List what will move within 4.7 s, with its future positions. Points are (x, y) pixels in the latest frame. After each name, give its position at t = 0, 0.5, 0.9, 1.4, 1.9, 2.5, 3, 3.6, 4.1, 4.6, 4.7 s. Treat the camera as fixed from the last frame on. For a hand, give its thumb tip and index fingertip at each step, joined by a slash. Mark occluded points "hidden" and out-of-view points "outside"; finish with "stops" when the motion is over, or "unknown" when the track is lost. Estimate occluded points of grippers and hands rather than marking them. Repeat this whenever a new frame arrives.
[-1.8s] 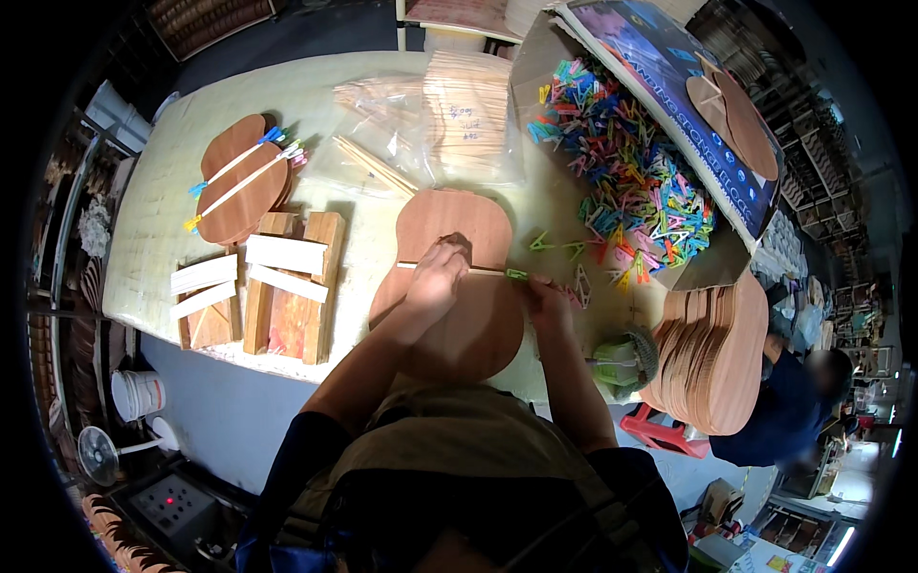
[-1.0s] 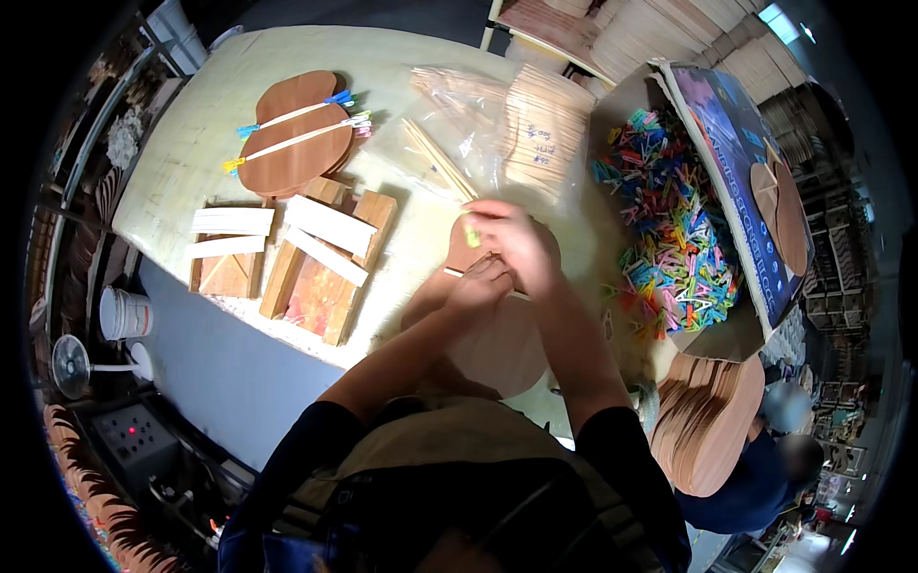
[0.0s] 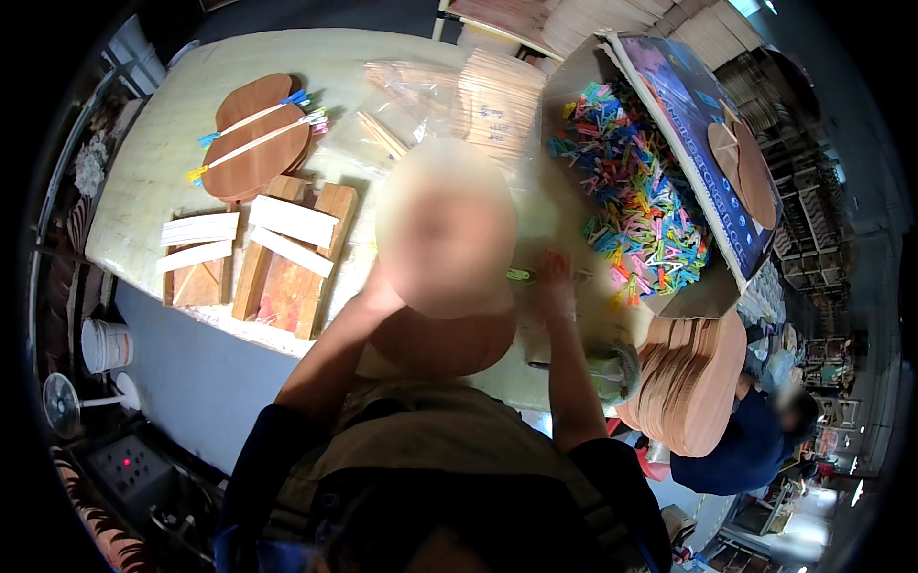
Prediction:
guitar-shaped wooden panel: (445, 294) (445, 294) (445, 294) (445, 294) (445, 294) (445, 294) (445, 294) (445, 294) (447, 281) (319, 158) (253, 125)
guitar-shaped wooden panel: hidden hidden hidden hidden hidden hidden hidden hidden (717, 377) (726, 394) (748, 397)
short wooden brace strip: hidden hidden (454, 261) (454, 261) (454, 261) (454, 261) (454, 261) (454, 261) (454, 261) (315, 125) (249, 101)
long wooden brace strip: hidden hidden (210, 264) (431, 308) (446, 307) (443, 307) (433, 305) (450, 303) (446, 308) (321, 185) (256, 139)
lime green clothespin: (519, 275) (519, 275) (519, 275) (519, 275) (519, 275) (519, 275) (519, 275) (519, 275) (519, 275) (397, 106) (306, 72)
lime green clothespin: hidden hidden (392, 247) (392, 247) (392, 247) (392, 247) (392, 247) (392, 247) (392, 247) (236, 150) (192, 136)
lime green clothespin: hidden hidden hidden (554, 306) (523, 326) (524, 327) (524, 327) (524, 327) (524, 327) (427, 168) (333, 102)
pink clothespin: hidden hidden hidden hidden (553, 314) (507, 255) (459, 218) (360, 284) (368, 289) (223, 210) (181, 183)
left hand: (429, 255)/(435, 235) (197, 265)/(195, 268) (195, 261)/(195, 264) (421, 305)/(421, 303) (450, 310)/(451, 308) (454, 309)/(452, 308) (454, 309)/(457, 303) (455, 302)/(464, 288) (383, 340)/(373, 333) (273, 265)/(269, 246) (227, 209)/(225, 199)
right hand: (543, 275)/(552, 256) (546, 282)/(554, 260) (546, 283)/(556, 265) (562, 297)/(559, 294) (537, 327)/(531, 324) (518, 250)/(512, 233) (462, 214)/(480, 208) (363, 282)/(358, 274) (725, 403)/(744, 416) (738, 441)/(725, 442) (746, 455)/(735, 445)

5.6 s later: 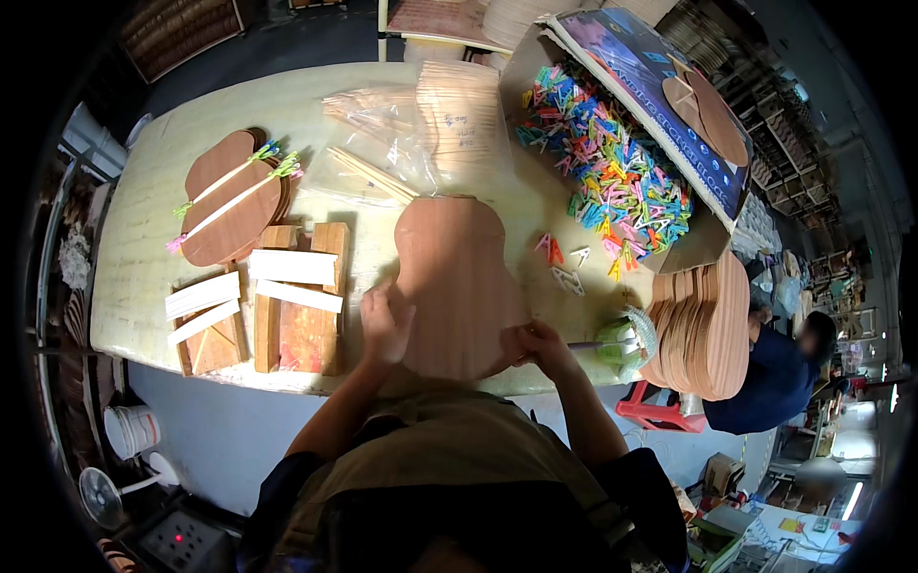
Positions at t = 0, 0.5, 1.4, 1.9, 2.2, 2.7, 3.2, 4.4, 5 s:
short wooden brace strip: hidden (300, 303) (452, 274) stops
long wooden brace strip: hidden hidden hidden hidden hidden hidden hidden (215, 321) (247, 288)
white clothespin: (569, 282) (554, 277) (520, 267) stops
pink clothespin: (544, 242) (544, 242) (544, 242) (510, 220) (488, 206) (426, 236) hidden (396, 269) (396, 269)
left hand: (409, 310)/(391, 281) (287, 315)/(290, 315) (460, 274)/(461, 273) (460, 274)/(463, 274) (463, 273)/(465, 272) (465, 277)/(469, 266) (469, 277)/(469, 272) (206, 331)/(208, 331) (253, 296)/(255, 295)
right hand: (525, 329)/(518, 327) (559, 281)/(562, 272) (533, 266)/(532, 263) (539, 251)/(537, 241) (488, 212)/(489, 208) (418, 232)/(416, 226) (441, 228)/(440, 221) (545, 294)/(549, 290) (541, 298)/(543, 289)

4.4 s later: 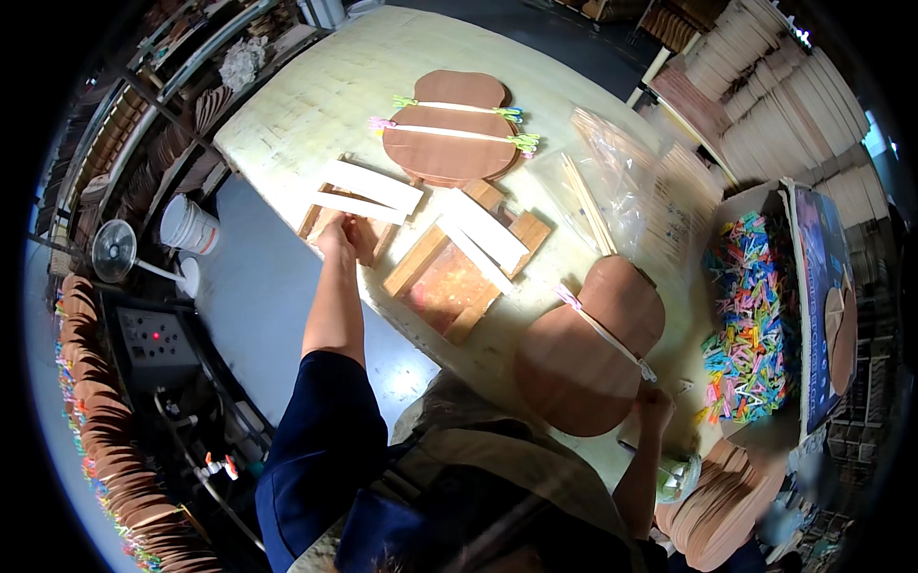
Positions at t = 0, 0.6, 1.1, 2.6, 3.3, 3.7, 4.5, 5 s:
guitar-shaped wooden panel: (591, 348) (591, 348) (591, 348) (591, 348) (591, 348) (590, 344) (437, 119) (463, 125)
guitar-shaped wooden panel: hidden hidden hidden hidden hidden (737, 508) (737, 500) (690, 404)
short wooden brace strip: (608, 337) (608, 337) (608, 337) (608, 337) (608, 337) (608, 337) (440, 100) (466, 104)
long wooden brace strip: (356, 212) (430, 214) (574, 367) (572, 363) (580, 368) (576, 367) (432, 126) (460, 130)
white clothespin: (647, 372) (647, 372) (647, 372) (647, 372) (647, 372) (647, 372) (494, 102) (516, 107)
pink clothespin: (568, 297) (568, 297) (568, 297) (568, 297) (568, 297) (568, 297) (385, 100) (412, 102)
orange-red clothespin: hidden hidden (639, 419) (644, 415) (644, 415) (644, 415) (507, 129) (531, 136)
white clothespin: (746, 424) (746, 424) (746, 424) (545, 323) (531, 332) (531, 332) (357, 127) (384, 126)
left hand: (342, 214)/(345, 215) (434, 226)/(435, 226) (584, 374)/(587, 372) (578, 369)/(587, 365) (551, 381)/(554, 373) (519, 390)/(518, 377) (396, 149)/(380, 149) (581, 353)/(589, 334)
right hand: (641, 395)/(645, 394) (637, 396)/(643, 390) (634, 420)/(632, 419) (531, 296)/(529, 293) (757, 428)/(774, 419) (719, 546)/(707, 563) (724, 556)/(715, 558) (685, 504)/(698, 499)

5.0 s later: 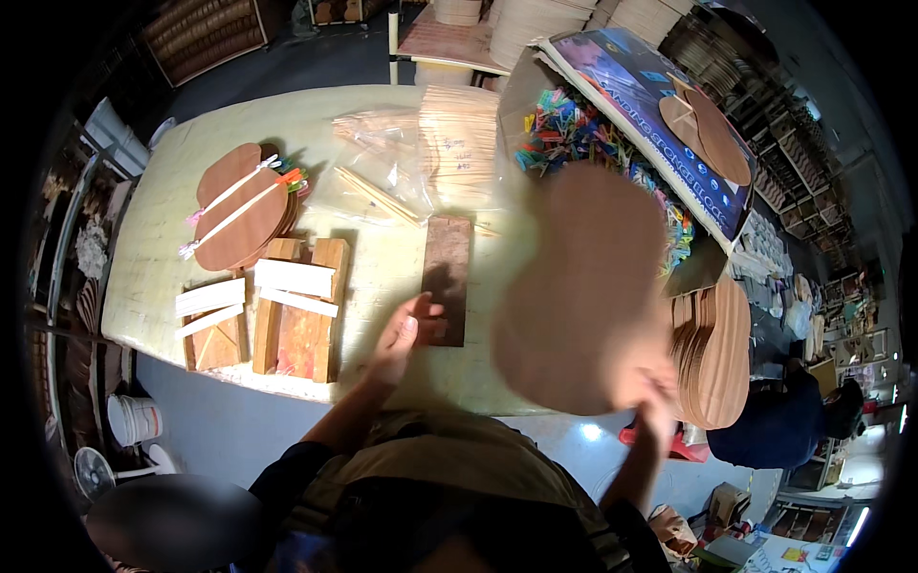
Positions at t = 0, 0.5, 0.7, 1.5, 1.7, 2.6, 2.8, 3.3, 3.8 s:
guitar-shaped wooden panel: (588, 294) (453, 303) stops
short wooden brace strip: hidden hidden hidden (295, 300) (419, 288) (453, 288) (452, 286) hidden hidden
blue clothespin: hidden hidden hidden hidden hidden hidden (530, 239) (464, 258) (390, 281)
left hand: (418, 323)/(420, 302) (390, 318)/(374, 299) (347, 330)/(330, 313) (292, 298)/(294, 297) (419, 289)/(416, 287) (464, 292)/(462, 291) (467, 291)/(464, 289) (470, 282)/(471, 275) (467, 270)/(472, 265)
right hand: (644, 386)/(655, 373) (568, 276)/(583, 263) (575, 245)/(593, 230) (542, 286)/(551, 281) (533, 299)/(542, 289) (527, 273)/(534, 263) (518, 245)/(525, 236) (386, 269)/(385, 265) (513, 264)/(516, 245)

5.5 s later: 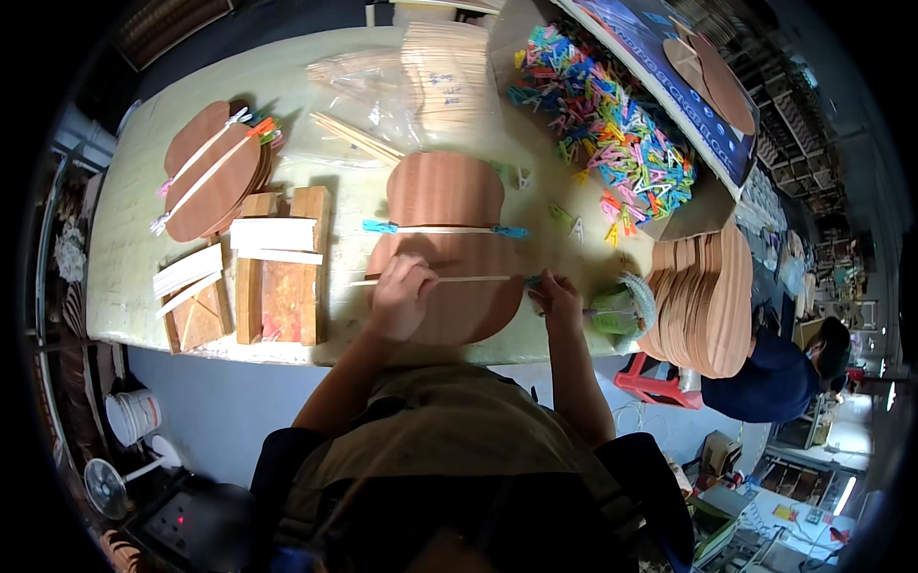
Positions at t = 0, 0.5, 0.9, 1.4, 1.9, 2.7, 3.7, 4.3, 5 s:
guitar-shaped wooden panel: (445, 249) (445, 249) (445, 249) (445, 249) (445, 249) (445, 249) (206, 161) (208, 172) (214, 164)
guitar-shaped wooden panel: hidden hidden hidden hidden hidden hidden (763, 304) (442, 256) (439, 246)
short wooden brace strip: (445, 229) (445, 229) (445, 229) (445, 229) (445, 229) (445, 229) (196, 145) (199, 157) (209, 150)
long wooden brace strip: (430, 281) (447, 278) (446, 278) (439, 278) (436, 278) (441, 279) (208, 168) (211, 185) (215, 182)
blue clothespin: (511, 232) (511, 232) (511, 232) (511, 232) (511, 232) (511, 232) (238, 110) (236, 118) (247, 118)
blue clothespin: (379, 226) (379, 226) (379, 226) (379, 226) (379, 226) (379, 226) (155, 182) (162, 198) (169, 182)
blue clothespin: (534, 281) (529, 280) (525, 281) (525, 281) (525, 281) (525, 281) (264, 120) (262, 133) (269, 140)
lime green clothespin: (561, 216) (561, 216) (521, 212) (461, 209) (372, 267) (364, 278) (150, 222) (164, 241) (165, 225)
white clothespin: (577, 228) (577, 228) (534, 204) (466, 172) (464, 172) (541, 227) (559, 248) stops
left hand: (429, 279)/(428, 275) (447, 281)/(445, 279) (446, 278)/(445, 278) (449, 279)/(447, 279) (444, 274)/(453, 263) (435, 279)/(439, 272) (187, 228)/(186, 224) (282, 247)/(243, 251) (203, 222)/(204, 219)
right hand: (547, 272)/(543, 273) (544, 273)/(538, 273) (554, 211)/(558, 194) (469, 193)/(474, 174) (352, 258)/(349, 252) (564, 215)/(569, 190) (772, 344)/(768, 338) (520, 297)/(518, 298) (506, 293)/(502, 294)

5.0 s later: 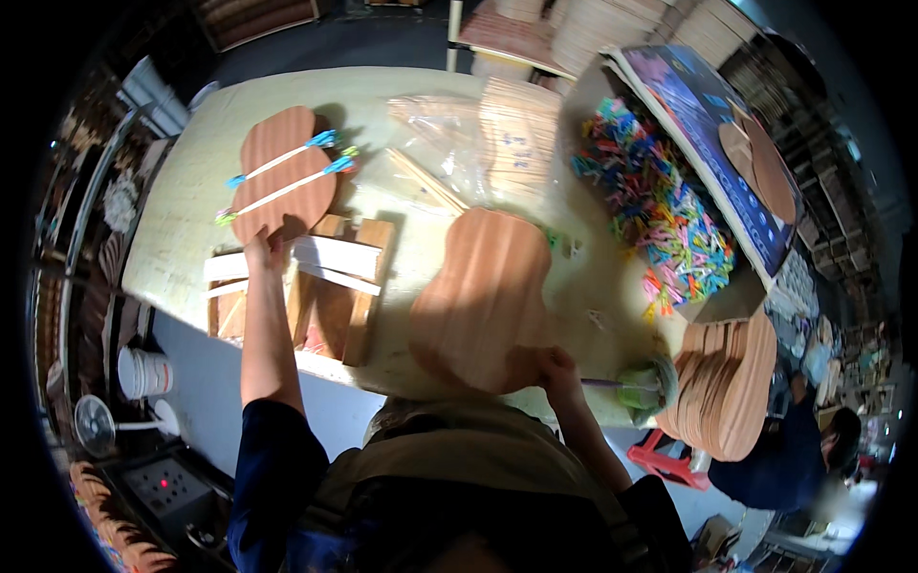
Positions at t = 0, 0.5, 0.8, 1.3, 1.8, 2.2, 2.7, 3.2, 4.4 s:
short wooden brace strip: hidden hidden (340, 278) (469, 287) (482, 293) (488, 295) hidden hidden (506, 285)
white clothespin: (597, 318) (590, 315) (581, 311) (563, 302) (543, 299) (552, 301) stops
green clothespin: (554, 239) (554, 239) (554, 239) (554, 239) (554, 239) (553, 231) (429, 264) stops
left hand: (262, 227)/(264, 223) (316, 293)/(313, 293) (324, 280)/(327, 281) (480, 287)/(481, 285) (498, 291)/(496, 290) (501, 292)/(498, 289) (501, 289)/(507, 281) (505, 291)/(504, 287) (236, 278)/(234, 273)
right hand: (540, 353)/(536, 353) (591, 317)/(593, 308) (594, 317)/(597, 303) (577, 300)/(576, 297) (557, 300)/(556, 299) (545, 232)/(558, 227) (416, 255)/(416, 252) (550, 227)/(559, 213) (571, 316)/(577, 316)

